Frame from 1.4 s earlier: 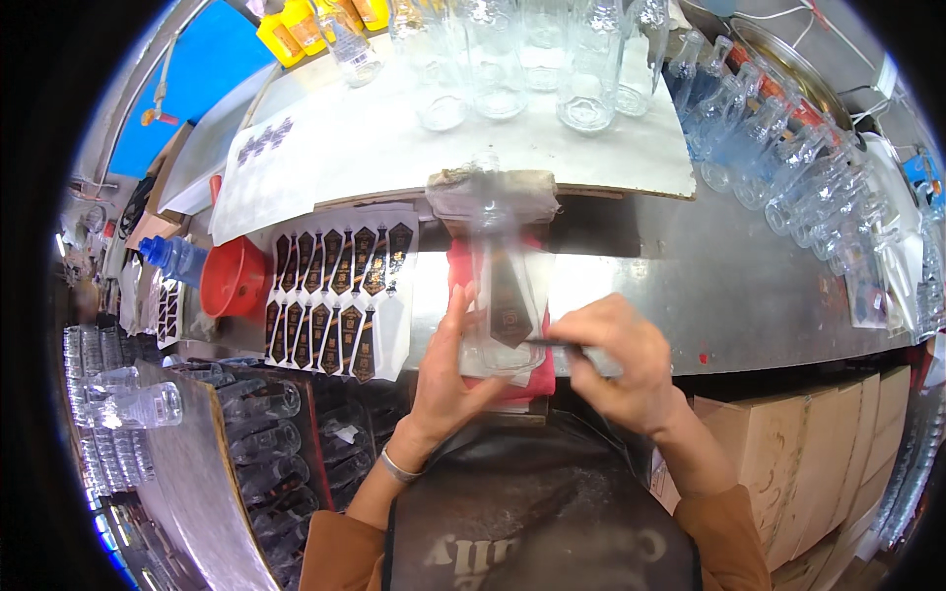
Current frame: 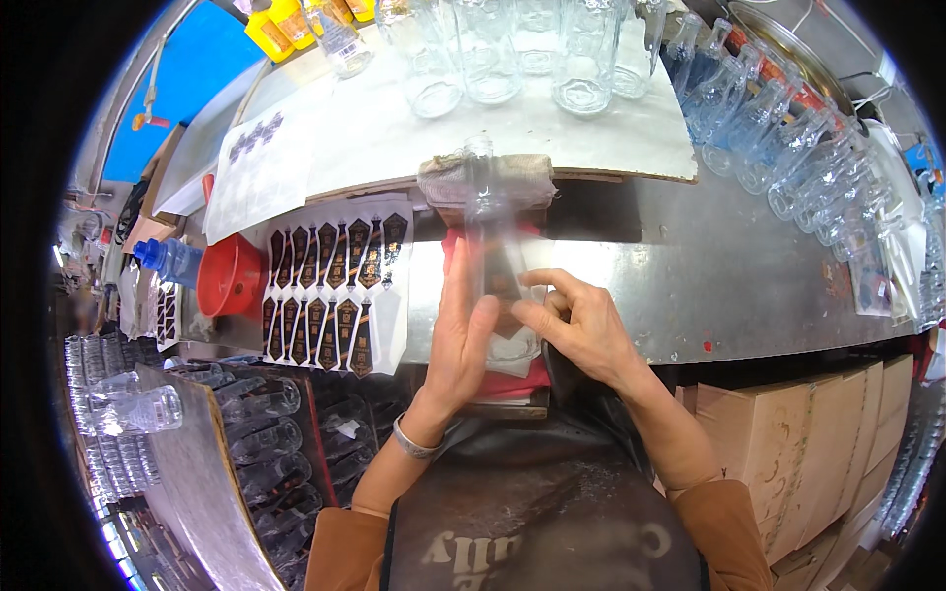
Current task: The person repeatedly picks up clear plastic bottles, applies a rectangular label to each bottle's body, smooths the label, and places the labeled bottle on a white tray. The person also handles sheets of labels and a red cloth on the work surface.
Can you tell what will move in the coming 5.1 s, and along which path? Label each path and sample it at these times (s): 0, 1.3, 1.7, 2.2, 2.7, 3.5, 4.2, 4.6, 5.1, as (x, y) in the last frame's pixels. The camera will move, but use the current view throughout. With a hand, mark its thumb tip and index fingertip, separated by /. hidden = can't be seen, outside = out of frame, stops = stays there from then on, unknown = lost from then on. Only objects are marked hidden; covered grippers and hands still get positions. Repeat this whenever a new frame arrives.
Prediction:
black square scraper: (559, 359) (551, 307) (582, 274) (558, 319) (526, 376) (557, 257) (517, 160) (568, 261) (553, 290)
left hand: (491, 300)/(461, 241) (491, 270)/(464, 216) (493, 282)/(467, 221) (414, 263)/(429, 230) (456, 207)/(474, 211) (452, 209)/(482, 215) (456, 205)/(486, 227) (476, 196)/(503, 223) (469, 210)/(506, 228)
right hand: (521, 309)/(525, 283) (498, 249)/(521, 245) (569, 223)/(552, 229) (500, 329)/(476, 319) (541, 371)/(516, 352) (542, 209)/(535, 208) (529, 163)/(513, 132) (558, 190)/(545, 213) (497, 212)/(511, 248)

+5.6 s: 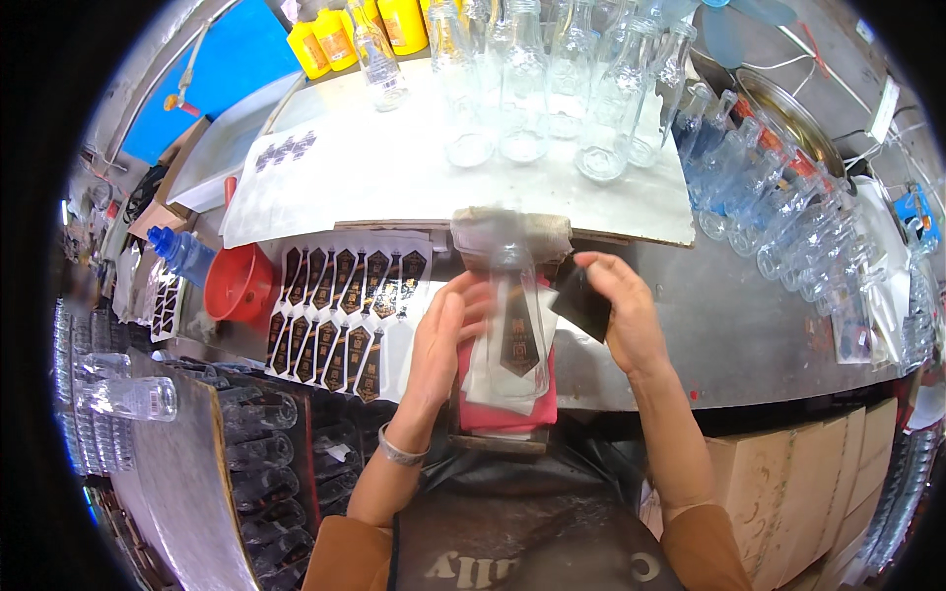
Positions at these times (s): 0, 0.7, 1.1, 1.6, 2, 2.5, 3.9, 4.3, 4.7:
black square scraper: (581, 303) (552, 388) (532, 441) hidden hidden hidden hidden (575, 403) (554, 391)
clear barcode label: hidden hidden hidden hidden (291, 147) (311, 175) (518, 340) (511, 331) (512, 327)
left hand: (458, 292)/(472, 274) (512, 414)/(462, 327) (524, 396)/(473, 314) (521, 391)/(485, 320) (331, 189)/(292, 167) (344, 200)/(320, 184) (532, 402)/(526, 333) (497, 343)/(509, 287) (498, 342)/(499, 286)
right hand: (589, 266)/(565, 260) (513, 410)/(507, 403) (551, 433)/(540, 422) (553, 379)/(552, 359) (588, 355)/(587, 342) (586, 359)/(589, 343) (520, 389)/(539, 341) (544, 367)/(552, 331) (527, 329)/(534, 298)

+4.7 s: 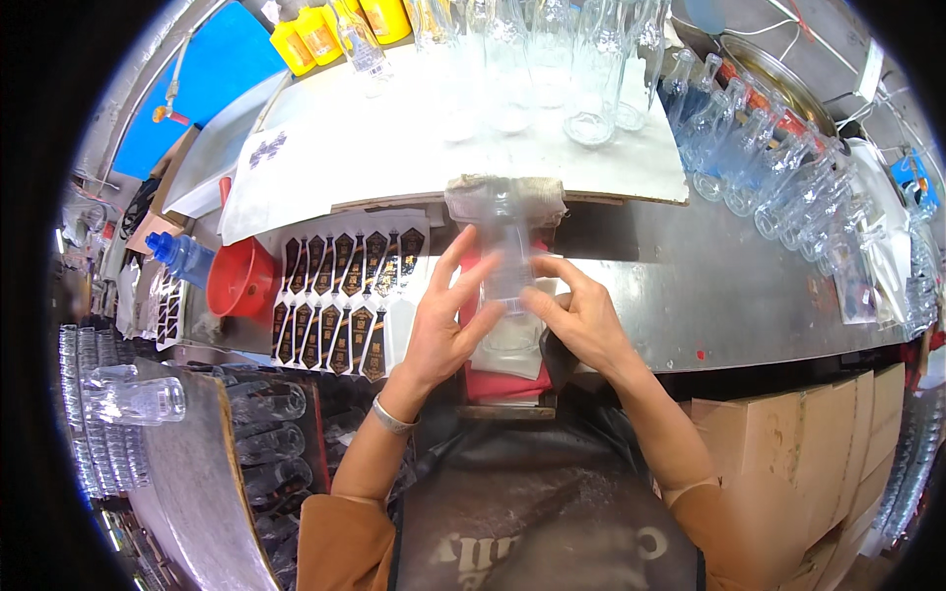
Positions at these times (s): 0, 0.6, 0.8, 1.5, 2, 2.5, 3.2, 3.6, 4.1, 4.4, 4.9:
clear glass bottle: (510, 278) (511, 279) (510, 279) (513, 285) (525, 273) (523, 279) (503, 283) (505, 283) (498, 260) (382, 311) (132, 462)
black square scraper: (559, 355) (560, 355) (561, 355) (543, 263) (537, 239) (532, 214) (561, 261) (514, 264) (556, 412) (582, 362) (559, 329)
left hand: (499, 307)/(496, 252) (509, 309)/(509, 254) (509, 308)/(507, 254) (510, 316)/(498, 249) (520, 357)/(457, 275) (519, 361)/(444, 280) (489, 359)/(473, 293) (468, 347)/(453, 279) (508, 194)/(473, 149) (261, 291)/(244, 229) (86, 432)/(90, 440)
right hand: (527, 293)/(532, 263) (526, 298)/(533, 263) (531, 295)/(533, 264) (562, 262)/(560, 236) (519, 357)/(494, 340) (536, 250)/(525, 232) (567, 287)/(566, 267) (522, 250)/(517, 228) (555, 419)/(547, 403) (593, 358)/(589, 349) (569, 316)/(563, 310)

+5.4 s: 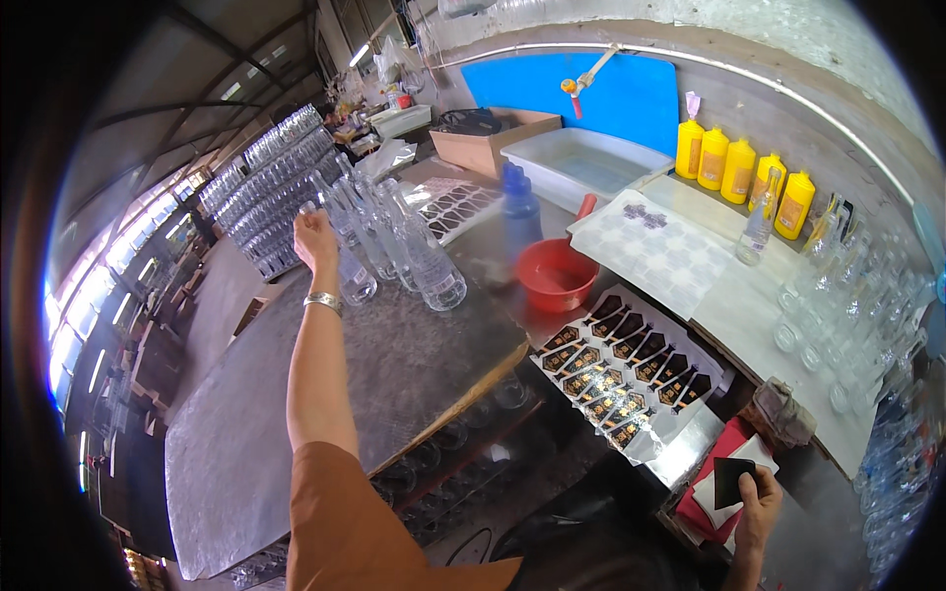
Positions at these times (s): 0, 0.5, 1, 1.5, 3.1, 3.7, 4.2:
clear glass bottle: (341, 260) (374, 254) stops
clear glass bottle: (810, 295) (810, 295) (800, 292) (772, 417) (758, 453) stops
black square scraper: (733, 482) (731, 486) (752, 523) (771, 525) (726, 571) (737, 559) (743, 521)
black and gold tie-shaped label: hidden hidden hidden hidden (632, 428) (779, 461) (758, 475)
left hand: (320, 209)/(313, 216) (335, 121)/(295, 117) (799, 326)/(783, 272) (771, 413)/(776, 376) (603, 447)/(612, 430) (746, 476)/(759, 471) (745, 471)/(774, 438)
right hand: (745, 476)/(742, 471) (740, 484)/(740, 472) (764, 518)/(767, 503) (787, 490)/(776, 482) (742, 529)/(751, 515) (753, 521)/(758, 506) (755, 475)/(767, 455)

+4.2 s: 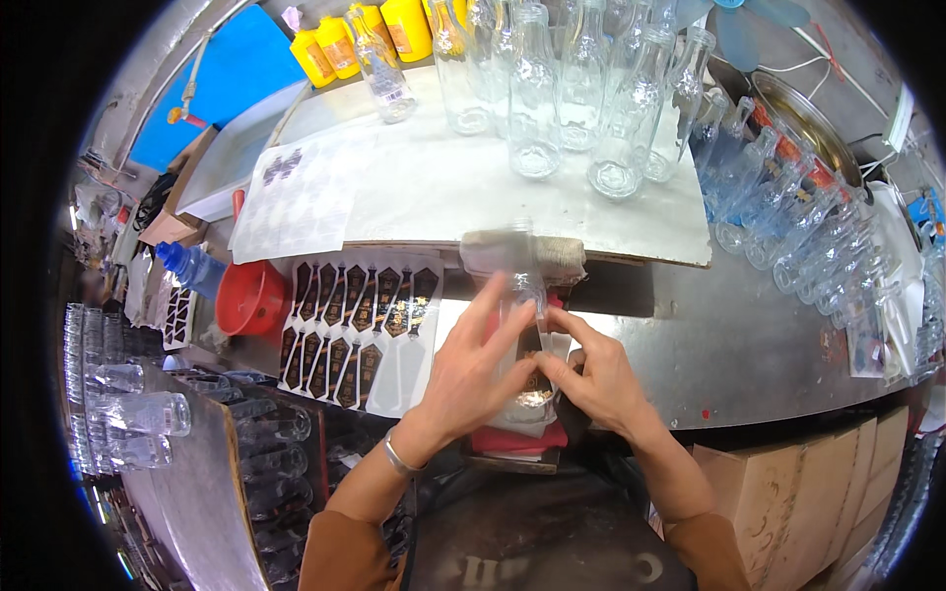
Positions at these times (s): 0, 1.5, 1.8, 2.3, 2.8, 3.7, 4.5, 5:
black square scraper: (571, 414) (575, 437) (575, 436) (577, 430) (578, 429) hidden (575, 364) (575, 355)
left hand: (523, 362)/(529, 304) (513, 373)/(498, 317) (514, 373)/(499, 316) (512, 355)/(500, 296) (522, 352)/(516, 299) (498, 342)/(468, 284) (507, 279)/(525, 294) (504, 282)/(530, 293)
right hand: (541, 358)/(550, 315) (540, 380)/(547, 342) (538, 379)/(547, 342) (544, 377)/(548, 342) (546, 373)/(548, 342) (553, 352)/(530, 338) (537, 301)/(539, 312) (530, 288)/(535, 322)

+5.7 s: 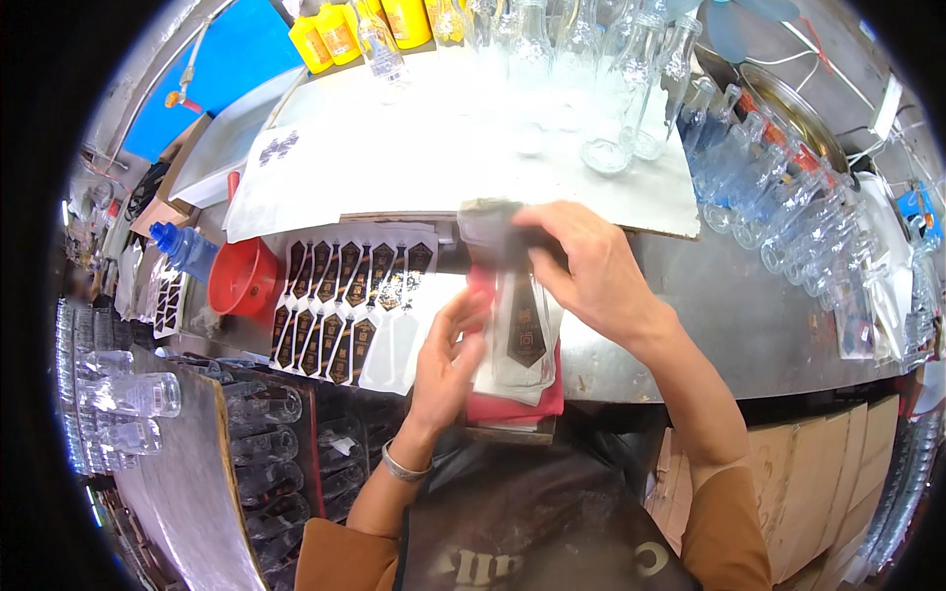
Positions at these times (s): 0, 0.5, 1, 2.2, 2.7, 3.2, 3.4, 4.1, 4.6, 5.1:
black square scraper: (535, 241) (533, 247) (553, 413) (524, 428) hidden hidden hidden hidden hidden hidden
black and gold tie-shaped label: (525, 328) (528, 328) (516, 329) (527, 328) (519, 311) (511, 308) stops
clear barcode label: hidden hidden hidden hidden hidden (285, 147) (297, 153) (296, 176) (277, 196) (296, 187)
left hand: (491, 340)/(468, 286) (516, 391)/(465, 307) (506, 392)/(464, 307) (525, 386)/(472, 307) (530, 385)/(496, 312) (318, 158)/(286, 150) (340, 166)/(313, 158) (339, 167)/(312, 160) (234, 271)/(242, 272) (308, 194)/(296, 190)
right hand: (545, 247)/(529, 220) (539, 295)/(532, 279) (554, 395)/(546, 385) (541, 417)/(525, 398) (562, 365)/(563, 342) (607, 340)/(609, 325) (604, 342)/(606, 325) (602, 358)/(605, 338) stops

